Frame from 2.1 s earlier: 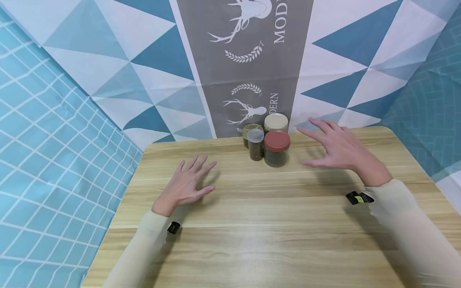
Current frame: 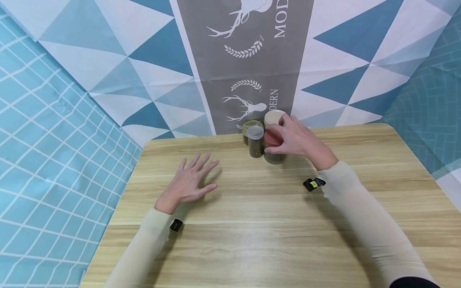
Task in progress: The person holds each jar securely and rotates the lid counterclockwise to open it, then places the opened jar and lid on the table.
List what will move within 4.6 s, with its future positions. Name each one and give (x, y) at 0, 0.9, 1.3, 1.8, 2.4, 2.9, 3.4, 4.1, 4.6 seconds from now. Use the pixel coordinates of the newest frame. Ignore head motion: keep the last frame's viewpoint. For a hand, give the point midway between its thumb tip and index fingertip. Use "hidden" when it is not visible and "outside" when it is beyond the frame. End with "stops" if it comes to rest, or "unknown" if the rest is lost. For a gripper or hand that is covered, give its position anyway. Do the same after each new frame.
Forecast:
red jar lid: (275, 137) (275, 137) (275, 138) (275, 138) (276, 134) (281, 133) (287, 136) (291, 143) (293, 149)
right hand: (263, 140) (262, 139) (263, 139) (263, 138) (264, 135) (269, 133) (274, 135) (279, 140) (280, 146)

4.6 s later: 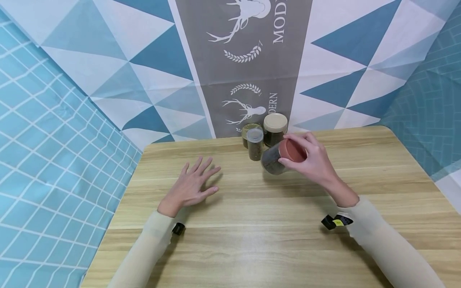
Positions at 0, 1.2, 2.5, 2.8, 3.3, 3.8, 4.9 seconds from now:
clear jar with dark contents: (275, 158) (273, 162) (268, 166) (266, 166) (264, 167) stops
red jar lid: (292, 151) (292, 155) (287, 158) (286, 159) (284, 161) (279, 164) (276, 164)
left hand: (214, 179) (218, 169) (247, 167) (255, 167) (265, 166) (269, 168) (267, 171)
right hand: (279, 149) (280, 152) (274, 157) (273, 157) (271, 158) (265, 163) (262, 165)

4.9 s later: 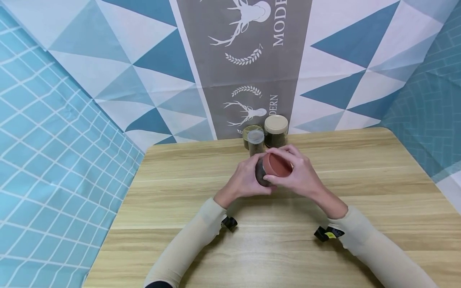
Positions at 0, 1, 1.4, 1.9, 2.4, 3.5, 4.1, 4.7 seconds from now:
right hand: (262, 165) (262, 163) (260, 165) (259, 168) (263, 177) (263, 165) (260, 169) (261, 172)

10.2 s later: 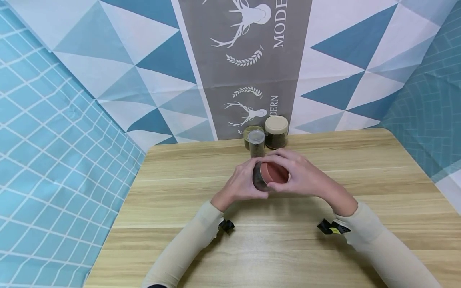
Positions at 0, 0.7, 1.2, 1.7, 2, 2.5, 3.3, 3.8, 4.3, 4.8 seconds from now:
red jar lid: (274, 172) (274, 172) (274, 171) (274, 171) (274, 170) (274, 170) (274, 172) (275, 173) (281, 171) (294, 168)
right hand: (261, 173) (263, 176) (264, 166) (265, 164) (263, 168) (263, 170) (263, 177) (264, 178) (270, 177) (285, 172)

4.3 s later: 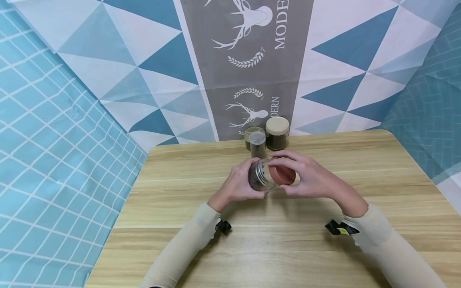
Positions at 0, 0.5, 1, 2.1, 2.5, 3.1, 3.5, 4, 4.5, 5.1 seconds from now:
clear jar with dark contents: (262, 175) (261, 175) (260, 175) (260, 174) (260, 174) (260, 174) (260, 173) (259, 171) (252, 166) (251, 164)
red jar lid: (282, 172) (295, 168) (298, 169) (289, 184) (289, 190) stops
left hand: (260, 177) (258, 177) (257, 177) (257, 176) (257, 176) (257, 176) (256, 174) (257, 173) (253, 168) (253, 166)
right hand: (271, 177) (286, 172) (288, 173) (279, 187) (279, 194) (279, 199) (278, 200) (278, 199) stops

